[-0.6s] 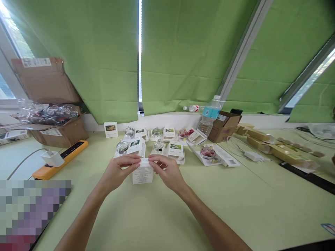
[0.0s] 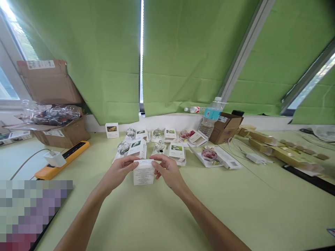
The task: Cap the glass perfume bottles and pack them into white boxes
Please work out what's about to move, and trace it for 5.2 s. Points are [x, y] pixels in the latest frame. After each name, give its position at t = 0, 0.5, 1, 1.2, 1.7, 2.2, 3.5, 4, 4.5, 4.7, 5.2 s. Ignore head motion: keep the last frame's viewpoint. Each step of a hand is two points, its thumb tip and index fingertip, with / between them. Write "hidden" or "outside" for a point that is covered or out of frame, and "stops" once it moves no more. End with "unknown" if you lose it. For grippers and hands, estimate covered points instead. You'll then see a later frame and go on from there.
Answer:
white box with yellow flower picture: [143, 172] [144, 172] [143, 172] [143, 173] [142, 174] [140, 174] [138, 174] [133, 174] [127, 175] [121, 177] [99, 162]
left hand: [139, 161]/[143, 158] [139, 163]/[142, 159] [140, 162]/[142, 167] [140, 162]/[141, 168] [142, 164]/[144, 160] [142, 166]/[143, 156] [141, 176]/[141, 166] [135, 177]/[135, 164] [136, 177]/[122, 160] [128, 177]/[116, 163] [110, 163]/[94, 149]
right hand: [153, 162]/[151, 159] [153, 163]/[150, 161] [153, 163]/[149, 161] [153, 164]/[149, 159] [146, 173]/[144, 163] [140, 188]/[142, 166] [144, 183]/[142, 179] [140, 185]/[142, 181] [137, 185]/[136, 179] [135, 189]/[132, 183] [133, 197]/[134, 200]

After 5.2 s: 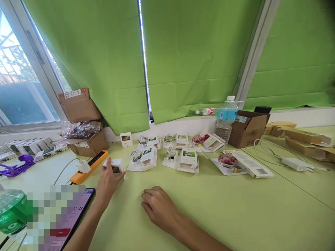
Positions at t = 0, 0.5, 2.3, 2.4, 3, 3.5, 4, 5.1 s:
white box with yellow flower picture: [115, 169] [119, 151] [124, 143] stops
left hand: [124, 170]/[110, 158] [127, 154]/[116, 145] [121, 154]/[112, 150] [122, 157]/[113, 153] [151, 182]/[148, 189] [151, 185]/[147, 188] stops
right hand: [144, 203]/[146, 207] [145, 205]/[145, 209] [149, 194]/[151, 199] [149, 194]/[151, 199] [153, 190]/[154, 193] [163, 183]/[165, 191] [222, 180]/[221, 179] unknown

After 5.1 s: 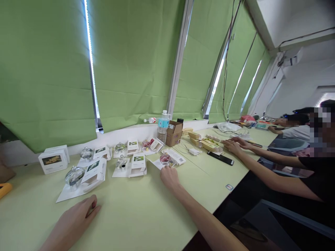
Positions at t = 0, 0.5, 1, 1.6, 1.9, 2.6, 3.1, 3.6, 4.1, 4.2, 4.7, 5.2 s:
white cardboard insert sheet: hidden hidden [155, 184] [146, 198] [135, 208] [111, 227] [99, 232] [97, 232] [91, 234] [87, 235] [86, 238] [82, 239]
pink round glass perfume bottle: [165, 158] [164, 166] [163, 174] [156, 187] [147, 195] [126, 209] [115, 212] [121, 203] [129, 194] [130, 191] stops
gold perfume cap: [171, 164] [171, 172] [171, 181] [163, 197] [155, 207] [133, 225] [121, 228] [121, 228] [110, 233] [106, 235] [105, 239] [106, 232]
left hand: [98, 205]/[90, 215] [98, 206]/[90, 215] [97, 206]/[90, 214] [97, 206]/[90, 216] [100, 200]/[93, 216] [96, 209]/[98, 200] [85, 211]/[89, 203] [84, 212]/[87, 203] [74, 215]/[78, 204] [72, 216]/[75, 205] [68, 218]/[75, 205] [66, 220]/[73, 205]

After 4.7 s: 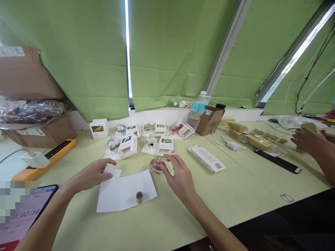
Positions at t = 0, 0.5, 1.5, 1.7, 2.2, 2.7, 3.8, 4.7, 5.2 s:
white cardboard insert sheet: [126, 191] [122, 191] [117, 191] [113, 188] [111, 189] [111, 189] [104, 194] [75, 193] [80, 189]
gold perfume cap: [140, 197] [140, 193] [170, 165] stops
white box with red rose picture: [207, 159] [207, 159] [207, 159] [207, 159] [208, 164] [186, 195] [128, 192] [129, 192] [136, 186]
left hand: [113, 173]/[116, 166] [111, 174]/[115, 165] [106, 170]/[109, 163] [103, 167]/[105, 161] [104, 158]/[101, 155] [107, 157]/[105, 155] [120, 165]/[120, 161] [121, 178]/[128, 166] [120, 181]/[128, 167]
right hand: [161, 166]/[161, 157] [140, 196]/[139, 192] [171, 167]/[168, 160] [179, 165]/[178, 160] [206, 176]/[206, 167] [185, 225]/[183, 204] [125, 221]/[125, 193] [137, 183]/[150, 194] [143, 181]/[156, 194]

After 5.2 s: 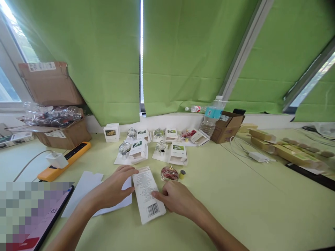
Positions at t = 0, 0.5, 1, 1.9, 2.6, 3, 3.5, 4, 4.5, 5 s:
white box with red rose picture: [148, 196] [150, 196] [152, 196] [150, 172] [152, 176] [152, 179] [153, 178] [155, 179] [155, 181] [156, 182]
left hand: [132, 188]/[140, 174] [135, 193]/[144, 175] [139, 202]/[149, 176] [147, 176]/[151, 168] [150, 176]/[155, 170] [149, 177]/[156, 173] [148, 175]/[154, 166] [148, 175]/[151, 163] [145, 171]/[143, 158] [146, 172]/[144, 156]
right hand: [155, 191]/[170, 207] [164, 187]/[170, 201] [160, 180]/[172, 195] [162, 178]/[155, 169] [162, 175]/[160, 172] [162, 175]/[163, 175] [163, 174]/[158, 168] [164, 173]/[158, 166] [166, 170]/[167, 156] [166, 171]/[163, 159]

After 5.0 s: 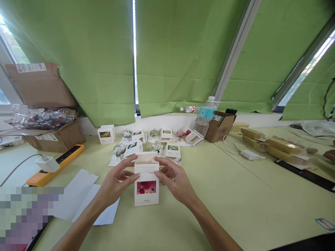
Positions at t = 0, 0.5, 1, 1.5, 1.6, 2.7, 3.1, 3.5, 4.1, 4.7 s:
white box with red rose picture: [147, 183] [147, 185] [147, 193] [148, 194] [148, 194] [146, 195] [146, 195] [145, 196] [138, 200] [133, 179]
left hand: [138, 174]/[137, 157] [139, 177]/[141, 167] [140, 181]/[143, 171] [141, 181]/[142, 170] [141, 181]/[142, 170] [141, 178]/[143, 166] [140, 177]/[142, 165] [140, 178]/[142, 167] [136, 171]/[139, 164] [130, 166]/[135, 166]
right hand: [158, 171]/[155, 160] [158, 172]/[155, 165] [163, 167]/[160, 157] [159, 171]/[154, 170] [159, 171]/[154, 170] [156, 177]/[151, 168] [155, 178]/[150, 167] [155, 177]/[150, 169] [159, 175]/[151, 167] [152, 184]/[148, 167]

